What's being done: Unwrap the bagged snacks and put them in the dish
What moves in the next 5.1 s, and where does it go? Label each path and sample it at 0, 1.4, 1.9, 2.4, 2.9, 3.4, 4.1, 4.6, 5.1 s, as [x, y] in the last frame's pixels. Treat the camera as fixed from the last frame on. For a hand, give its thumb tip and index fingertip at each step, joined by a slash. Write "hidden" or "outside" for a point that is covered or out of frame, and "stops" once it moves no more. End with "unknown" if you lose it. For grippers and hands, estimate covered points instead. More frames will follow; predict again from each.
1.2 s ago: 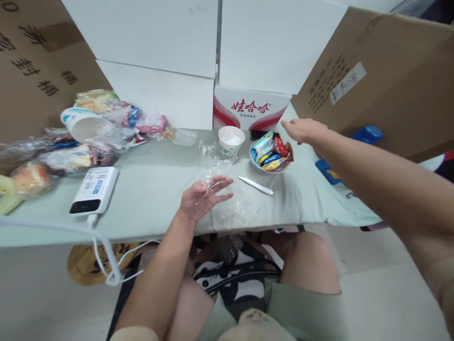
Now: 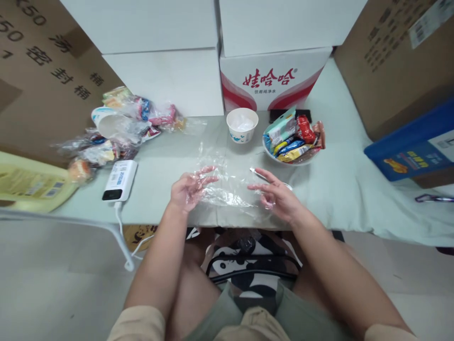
clear plastic wrap: [231, 188] [233, 197] [237, 192] [235, 202] [238, 203] [250, 229] [243, 192] [242, 195] [242, 198]
left hand: [197, 181]/[193, 189] [189, 168]/[187, 166] [200, 190]/[200, 179] [193, 189]/[188, 190] [206, 171]/[201, 175] [220, 174]/[224, 174] [234, 183]/[231, 173] [232, 196]/[234, 188] [234, 181]/[228, 172]
right hand: [261, 182]/[257, 172] [279, 179]/[281, 168] [276, 188]/[276, 172] [285, 182]/[283, 186] [283, 187]/[288, 179] [238, 205]/[242, 207] [253, 186]/[253, 180] [261, 193]/[257, 191] [256, 192]/[262, 171]

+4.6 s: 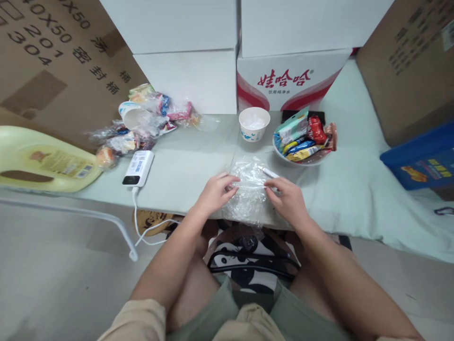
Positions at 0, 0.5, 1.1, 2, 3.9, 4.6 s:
clear plastic wrap: [248, 189] [248, 191] [257, 186] [254, 191] [255, 123] [257, 121]
left hand: [238, 189]/[241, 183] [242, 174]/[236, 167] [247, 190]/[244, 173] [236, 187]/[238, 187] [259, 123]/[263, 117] [256, 182]/[258, 179]
right hand: [267, 188]/[263, 186] [262, 187]/[270, 168] [268, 178]/[269, 177] [270, 185]/[273, 171] [272, 174]/[269, 180] [273, 184]/[279, 185]

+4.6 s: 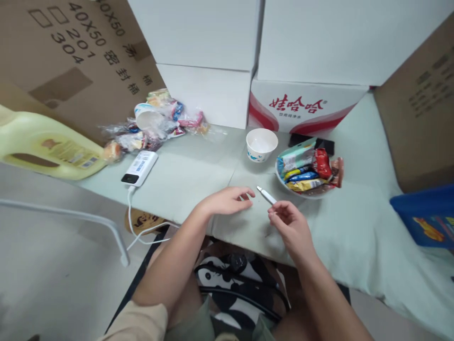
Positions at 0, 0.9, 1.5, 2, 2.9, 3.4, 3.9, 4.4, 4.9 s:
clear plastic wrap: [209, 130] [205, 133] [203, 173] [218, 181] [214, 177] [220, 188] [233, 202] [250, 189] [249, 198]
yellow snack packet: [203, 128] [201, 133] [201, 170] [214, 171] [210, 165] [217, 174] [239, 197] [248, 191] [249, 206]
pink snack in plastic wrap: [190, 120] [190, 120] [206, 149] [213, 152] [207, 131] [196, 130] stops
left hand: [252, 206]/[255, 202] [213, 197]/[203, 202] [197, 177]/[187, 186] [209, 179]/[208, 165] [207, 182]/[210, 182] [196, 172]/[198, 171] [215, 198]/[237, 182] [250, 218]/[254, 184] [248, 208]/[251, 198]
right hand: [268, 213]/[274, 215] [207, 151]/[206, 139] [217, 190]/[214, 183] [207, 159]/[215, 147] [196, 132]/[206, 125] [218, 168]/[221, 160] [253, 181]/[257, 180] [265, 198]/[268, 203] [259, 213]/[266, 203]

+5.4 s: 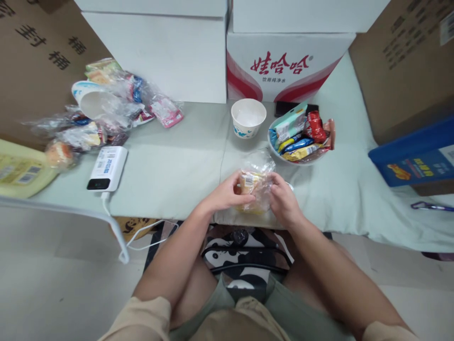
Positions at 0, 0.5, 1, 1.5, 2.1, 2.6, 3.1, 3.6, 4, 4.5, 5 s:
clear plastic wrap: [255, 183] [248, 185] [241, 167] [229, 159] [239, 172] [236, 176] [219, 174] [226, 178] [213, 178] [191, 176] [193, 180]
yellow snack packet: [250, 187] [247, 189] [242, 170] [226, 158] [238, 174] [245, 182] [230, 177] [243, 171] [269, 174] [294, 134] [293, 132]
white utility knife: [275, 181] [275, 181] [275, 181] [262, 177] [271, 173] [275, 178] stops
left hand: [257, 200]/[255, 178] [257, 189]/[250, 167] [240, 168]/[230, 159] [236, 172]/[220, 150] [232, 165]/[229, 161] [221, 168]/[215, 169] [192, 161]/[198, 181] [222, 186]/[220, 184] [177, 172]/[178, 182] [161, 171]/[161, 177] [162, 172]/[161, 177]

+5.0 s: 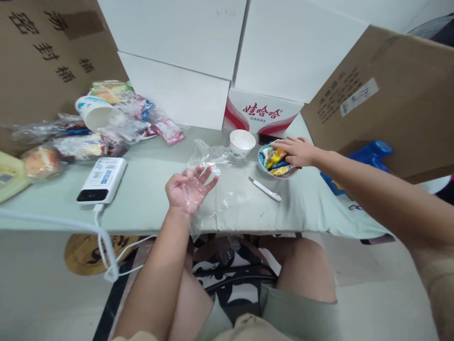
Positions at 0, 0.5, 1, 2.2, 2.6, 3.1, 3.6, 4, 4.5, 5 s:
clear plastic wrap: [214, 185] [228, 188] [244, 199] [242, 198] [245, 205] [244, 226] [249, 204] [244, 196] [247, 202] [246, 197]
left hand: [189, 178]/[188, 181] [202, 182]/[201, 195] [225, 185]/[215, 173] [205, 189]/[204, 188] [215, 184]/[207, 186] [233, 189]/[226, 185] [239, 176]/[248, 184] [242, 190]/[240, 184] [232, 189]/[235, 187] [240, 188]/[232, 174]
right hand: [285, 157]/[270, 145] [253, 190]/[258, 169] [267, 186]/[277, 171] [278, 194]/[277, 196] [288, 189]/[287, 193] [275, 203]/[270, 190] [256, 188]/[255, 190] [256, 195]/[251, 191] [264, 190]/[259, 190] [256, 193]/[257, 194]

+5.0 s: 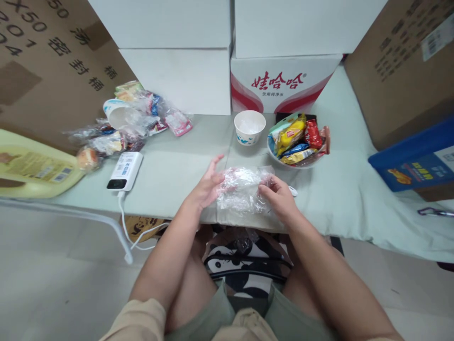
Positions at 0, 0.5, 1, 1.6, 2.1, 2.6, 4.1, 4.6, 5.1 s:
red snack packet: [313, 134] [313, 134] [313, 134] [313, 134] [313, 134] [313, 134] [313, 134] [313, 134] [332, 136]
clear plastic wrap: [244, 190] [246, 191] [250, 184] [250, 189] [257, 165] [247, 126] hidden [246, 120] [246, 120]
yellow snack packet: [291, 134] [291, 134] [291, 134] [291, 134] [291, 134] [291, 134] [291, 134] [291, 134] [305, 135]
dish of snacks: [297, 144] [297, 144] [297, 144] [297, 144] [297, 144] [297, 144] [297, 144] [297, 144] [310, 146]
left hand: [231, 181]/[230, 163] [237, 184]/[235, 171] [236, 188]/[233, 176] [251, 185]/[253, 183] [233, 176]/[232, 168] [221, 177]/[223, 175] [224, 170]/[228, 169] [235, 167]/[237, 168] [250, 158]/[249, 166]
right hand: [257, 185]/[260, 186] [262, 186]/[259, 179] [261, 189]/[269, 174] [256, 188]/[259, 184] [250, 169]/[261, 173] [239, 137]/[236, 136] unknown

